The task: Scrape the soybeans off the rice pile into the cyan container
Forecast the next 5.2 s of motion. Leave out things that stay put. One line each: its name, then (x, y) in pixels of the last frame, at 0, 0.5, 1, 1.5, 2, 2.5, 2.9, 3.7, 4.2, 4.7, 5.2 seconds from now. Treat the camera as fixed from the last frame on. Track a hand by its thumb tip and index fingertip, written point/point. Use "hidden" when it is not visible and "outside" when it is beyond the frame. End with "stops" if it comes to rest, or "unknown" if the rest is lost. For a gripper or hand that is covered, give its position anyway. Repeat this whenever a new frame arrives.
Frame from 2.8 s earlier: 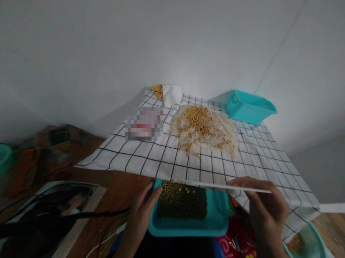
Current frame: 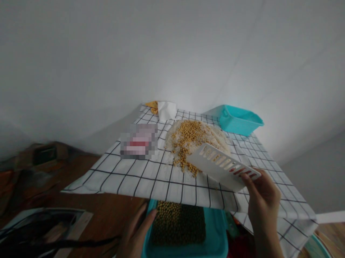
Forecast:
white slotted plastic scraper: (222, 166) (250, 184) (238, 207) (242, 184) (235, 184) (245, 192) (243, 196) (235, 195) (239, 183) (226, 181) (225, 182)
left hand: (150, 209)/(150, 206) (151, 219)/(150, 214) (149, 211)/(148, 207) (151, 213)/(148, 209) (153, 210)/(150, 206) stops
right hand: (243, 174)/(244, 171) (271, 202)/(274, 201) (267, 221)/(273, 218) (263, 194)/(261, 192) (258, 193)/(257, 191) (270, 205)/(270, 201) (269, 210)/(271, 204) (257, 200)/(260, 197) (262, 192)/(262, 190) (249, 188)/(250, 185) (248, 191)/(251, 187)

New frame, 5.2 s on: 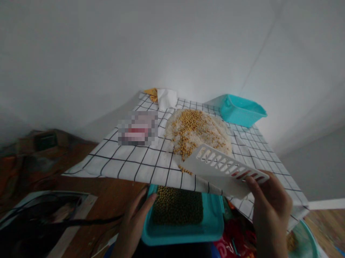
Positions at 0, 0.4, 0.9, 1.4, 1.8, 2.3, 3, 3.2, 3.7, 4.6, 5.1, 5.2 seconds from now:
white slotted plastic scraper: (224, 170) (226, 171) (227, 175) (228, 177) (227, 170) (223, 168) (217, 166) (221, 180) (230, 156) (224, 161) (220, 164) (223, 162)
right hand: (246, 178)/(249, 175) (249, 180)/(251, 176) (249, 183)/(251, 180) (249, 184)/(251, 180) (249, 175)/(251, 173) (244, 176)/(246, 174) (240, 173)/(242, 171) (243, 182)/(246, 177) (250, 164)/(249, 163) (246, 168)/(246, 167) stops

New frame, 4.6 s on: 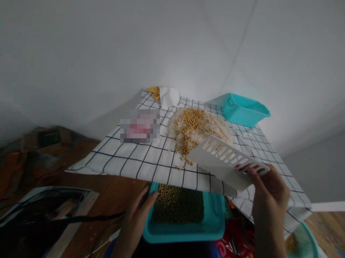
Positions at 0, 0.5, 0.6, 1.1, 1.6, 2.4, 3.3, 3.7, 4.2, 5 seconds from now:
white slotted plastic scraper: (226, 161) (223, 164) (226, 162) (222, 166) (221, 167) (220, 171) (229, 173) (229, 175) (231, 176) (230, 179)
right hand: (249, 169)/(249, 167) (247, 170)/(247, 171) (249, 170)/(250, 170) (245, 172)/(245, 170) (244, 173)/(245, 172) (244, 178)/(244, 174) (252, 178)/(255, 175) (251, 179)/(253, 176) (255, 181)/(257, 178) (253, 182)/(256, 179)

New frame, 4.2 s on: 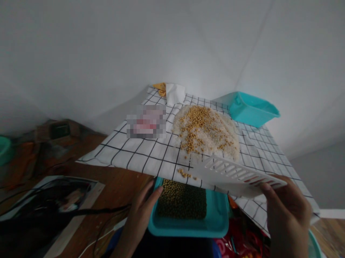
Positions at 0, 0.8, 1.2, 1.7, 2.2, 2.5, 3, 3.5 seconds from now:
white slotted plastic scraper: (237, 176) (235, 178) (234, 173) (232, 170) (231, 172) (230, 172) (225, 172) (227, 173)
right hand: (262, 182)/(264, 178) (260, 183)/(263, 180) (257, 179)/(260, 177) (255, 177)/(259, 176) (254, 179)/(257, 176) (252, 179)/(255, 176) (250, 178)/(251, 175) (251, 178)/(254, 174)

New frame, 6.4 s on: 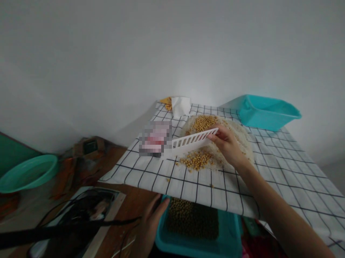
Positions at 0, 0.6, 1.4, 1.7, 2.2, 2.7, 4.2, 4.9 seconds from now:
white slotted plastic scraper: (190, 143) (186, 150) (197, 157) (197, 158) (201, 159) (203, 161) (284, 165) (268, 191)
cyan container with beans: hidden (195, 226) (196, 225) (196, 225) (199, 226) (200, 226) (201, 227) (207, 228)
right hand: (206, 136)/(207, 138) (203, 139)/(204, 139) (211, 140)/(210, 142) (211, 141)/(211, 143) (215, 142)/(214, 142) (215, 143)/(214, 144) (317, 175)/(324, 170) (297, 205)/(295, 200)

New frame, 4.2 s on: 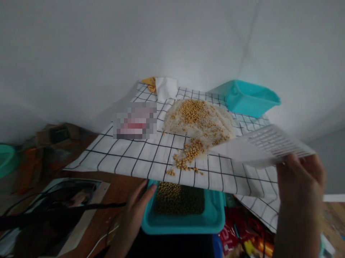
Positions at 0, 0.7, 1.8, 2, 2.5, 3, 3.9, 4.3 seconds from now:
white slotted plastic scraper: (261, 146) (245, 170) (245, 174) (240, 165) (239, 168) (233, 174) (228, 172) (226, 170)
right hand: (287, 153)/(294, 149) (269, 179)/(267, 176) (253, 177)/(260, 179) (248, 171)/(256, 173) (242, 171)/(251, 174) (242, 175)/(251, 178) (233, 174)/(242, 177) (229, 173)/(237, 175)

